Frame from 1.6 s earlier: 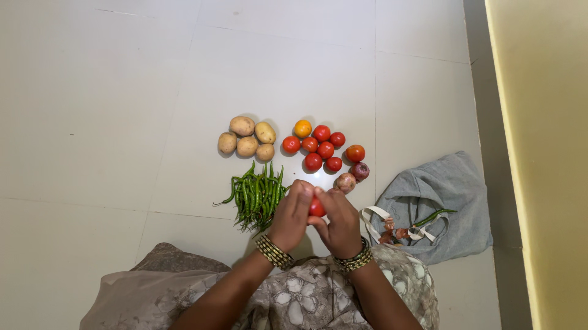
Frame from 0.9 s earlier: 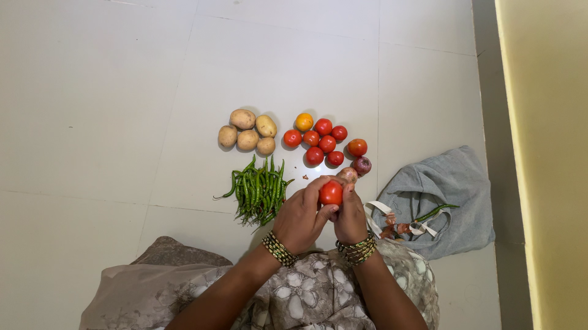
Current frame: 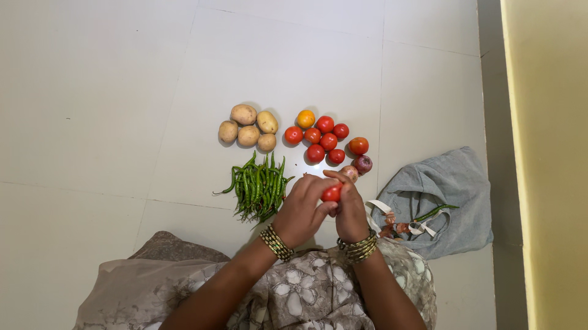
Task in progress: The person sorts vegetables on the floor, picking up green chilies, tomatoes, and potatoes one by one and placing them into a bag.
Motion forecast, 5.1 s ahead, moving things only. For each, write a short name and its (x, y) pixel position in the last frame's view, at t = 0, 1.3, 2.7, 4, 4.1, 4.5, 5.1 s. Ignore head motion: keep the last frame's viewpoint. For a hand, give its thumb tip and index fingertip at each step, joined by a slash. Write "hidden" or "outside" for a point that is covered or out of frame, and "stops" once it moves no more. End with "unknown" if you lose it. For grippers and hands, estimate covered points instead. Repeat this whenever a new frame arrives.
red tomato: (332, 192) (334, 192) (326, 185) (322, 199) (314, 203) (324, 197) (310, 204)
left hand: (332, 203)/(332, 181) (334, 209)/(334, 180) (330, 199)/(323, 170) (322, 190)/(321, 187) (312, 181)/(318, 188) (338, 207)/(322, 185) (310, 181)/(314, 201)
right hand: (347, 187)/(329, 173) (348, 178)/(335, 179) (345, 178)/(323, 175) (328, 197)/(326, 180) (317, 208)/(318, 186) (343, 184)/(325, 184) (306, 210)/(315, 187)

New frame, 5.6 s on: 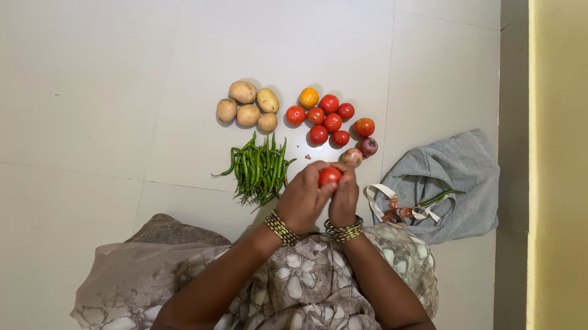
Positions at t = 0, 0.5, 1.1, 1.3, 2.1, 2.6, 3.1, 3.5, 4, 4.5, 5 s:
red tomato: (330, 177) (325, 180) (337, 118) (341, 73) (332, 75) stops
dark green chili: (440, 196) (440, 196) (440, 196) (440, 196) (456, 184) (435, 189) (416, 193) hidden hidden hidden hidden
grey cloth bag: (445, 187) (445, 187) (445, 187) (445, 187) (445, 187) (453, 180) (460, 181) (464, 175) (472, 170) (463, 177) (458, 178)
left hand: (332, 183)/(324, 164) (319, 169)/(315, 165) (312, 165)/(310, 156) (318, 163)/(314, 154) (322, 168)/(319, 159) (304, 200)/(300, 194) (399, 185)/(394, 161) (412, 159)/(418, 151) (419, 162)/(428, 143) (405, 168)/(411, 157) (382, 178)/(383, 178)
right hand: (345, 179)/(331, 165) (329, 182)/(328, 165) (327, 124)/(338, 115) (330, 76)/(344, 69) (437, 195)/(435, 195) (446, 181)/(450, 178) (409, 179)/(409, 174) (462, 180)/(465, 178) (472, 172)/(479, 162) (431, 189)/(422, 173) (419, 174)/(414, 171)

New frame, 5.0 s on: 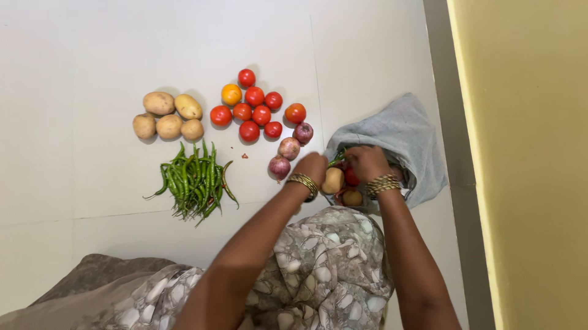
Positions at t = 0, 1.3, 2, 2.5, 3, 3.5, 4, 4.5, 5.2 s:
dark green chili: hidden (439, 189) (277, 239) (227, 224) (207, 225) (210, 234) (213, 243) hidden hidden
long light green chili: hidden (393, 100) (260, 168) (268, 188) (264, 184) (265, 177) (264, 185) (264, 180) (250, 173)
grey cloth bag: (390, 150) (374, 165) stops
left hand: (321, 168)/(322, 168) (391, 120)/(379, 120) (255, 198)/(266, 189) (247, 213)/(259, 193) (250, 216)/(258, 192) (258, 216)/(256, 217) (263, 212)/(260, 223) (257, 206)/(261, 213) (243, 209)/(247, 205)
right hand: (352, 156)/(347, 154) (423, 187)/(424, 168) (289, 200)/(289, 201) (264, 201)/(267, 200) (254, 206)/(255, 198) (258, 188)/(251, 197) (275, 167)/(253, 175) (276, 170)/(260, 183) (244, 195)/(236, 196)

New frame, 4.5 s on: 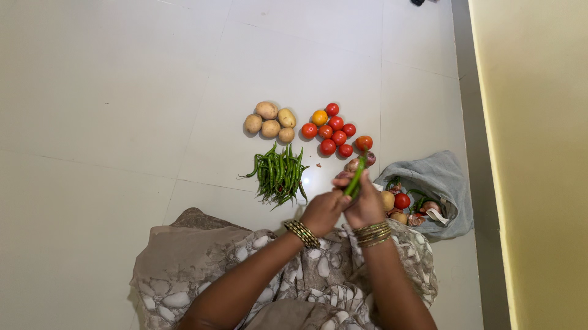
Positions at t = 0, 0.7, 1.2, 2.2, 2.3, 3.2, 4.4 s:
long light green chili: (356, 176) (348, 168) (366, 192) (355, 187) (347, 184) (361, 195) (342, 179)
left hand: (348, 193)/(343, 203) (336, 193)/(335, 193) (346, 211)/(336, 207) (344, 204)/(334, 205) (342, 200)/(332, 205) (341, 209)/(333, 206) (334, 197)/(326, 203)
right hand: (367, 170)/(351, 178) (341, 181)/(333, 182) (396, 161)/(378, 163) (369, 166)/(357, 171) (371, 168)/(355, 168) (380, 163)/(369, 174) (370, 168)/(358, 163)

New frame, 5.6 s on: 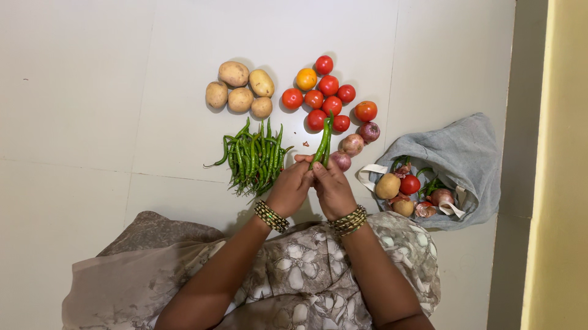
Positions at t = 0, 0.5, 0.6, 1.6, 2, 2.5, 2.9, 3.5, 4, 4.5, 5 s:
dark green chili: (328, 147) (352, 172) (355, 175) (340, 157) (335, 150) hidden hidden hidden (325, 140) (332, 144) (341, 148)
long light green chili: (322, 144) (355, 174) (353, 172) (354, 172) (332, 149) (349, 177) (332, 149) (350, 174) (317, 142) (354, 171) (333, 147)
left hand: (313, 172)/(315, 169) (332, 195)/(324, 191) (334, 193)/(325, 190) (335, 194)/(325, 193) (314, 176)/(315, 168) (330, 195)/(322, 190) (321, 177)/(312, 179) (332, 194)/(323, 189) (314, 172)/(320, 177) (334, 190)/(326, 190) (319, 179)/(321, 170)
right hand: (318, 163)/(308, 160) (384, 146)/(361, 152) (380, 147)/(356, 149) (374, 145)/(360, 151) (317, 167)/(312, 167) (373, 145)/(359, 157) (331, 161)/(323, 151) (373, 145)/(357, 159) (322, 163)/(307, 157) (373, 149)/(355, 155) (320, 168)/(315, 168)

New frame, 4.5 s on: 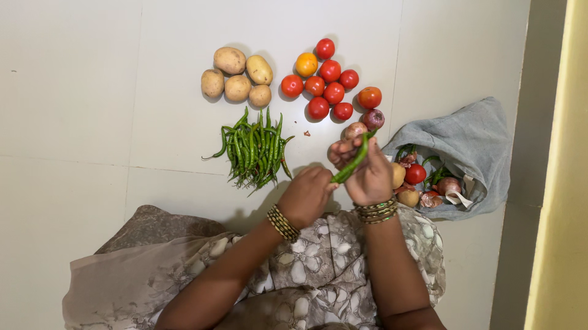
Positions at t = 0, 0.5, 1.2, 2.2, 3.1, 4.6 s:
dark green chili: (332, 134) (342, 139) (353, 154) (349, 161) (340, 158) hidden
long light green chili: (355, 162) (333, 138) (342, 159) (339, 162) (338, 151) (349, 166)
left hand: (334, 181)/(326, 182) (318, 171)/(321, 162) (328, 180)/(321, 179) (330, 183)/(319, 180) (325, 172)/(317, 175) (330, 188)/(319, 184)
right hand: (375, 139)/(356, 145) (319, 160)/(315, 160) (352, 144)/(342, 149) (350, 143)/(338, 142) (352, 147)/(335, 150) (372, 136)/(353, 150)

